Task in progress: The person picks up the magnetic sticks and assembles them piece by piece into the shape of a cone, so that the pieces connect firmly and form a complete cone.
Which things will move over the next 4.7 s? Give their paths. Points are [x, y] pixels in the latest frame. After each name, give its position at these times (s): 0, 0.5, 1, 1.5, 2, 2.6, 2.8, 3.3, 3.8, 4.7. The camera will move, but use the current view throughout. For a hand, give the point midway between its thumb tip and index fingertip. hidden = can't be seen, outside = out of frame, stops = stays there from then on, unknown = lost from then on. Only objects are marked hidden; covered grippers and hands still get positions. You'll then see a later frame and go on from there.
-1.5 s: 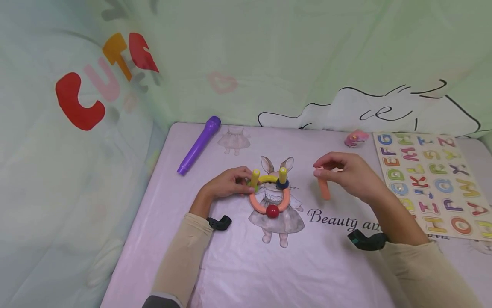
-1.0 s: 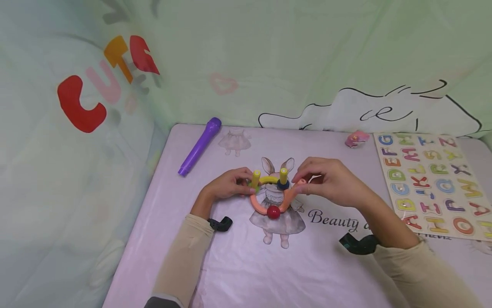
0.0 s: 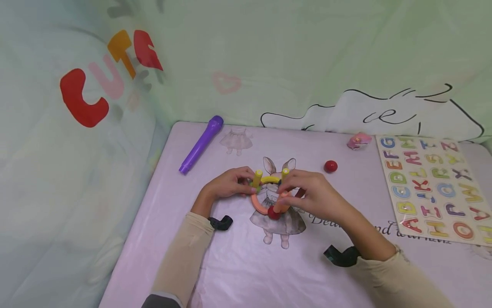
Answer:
right hand: [290, 199] [287, 200] [286, 198] [284, 203] [283, 204] [283, 206] [284, 205] [285, 207] [305, 192] [335, 163]

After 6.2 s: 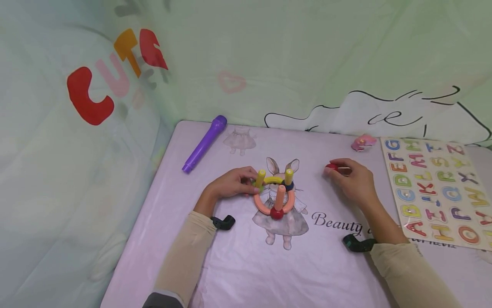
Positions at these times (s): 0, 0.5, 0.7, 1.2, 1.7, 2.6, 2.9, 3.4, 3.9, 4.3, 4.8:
red magnetic ball: [332, 167] [321, 166] [317, 163] [298, 160] [278, 166] [272, 170] stops
right hand: [340, 165] [329, 163] [324, 161] [306, 160] [288, 166] [284, 169] [295, 171] [297, 178] [295, 179] stops

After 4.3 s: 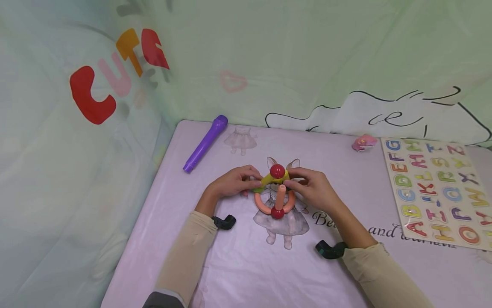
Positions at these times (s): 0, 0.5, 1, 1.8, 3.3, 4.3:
straight orange magnetic stick: [281, 198] [281, 198] [281, 198] [280, 198] [278, 197] [291, 187]
right hand: [295, 179] [294, 180] [298, 177] [293, 197] [291, 197] [301, 192]

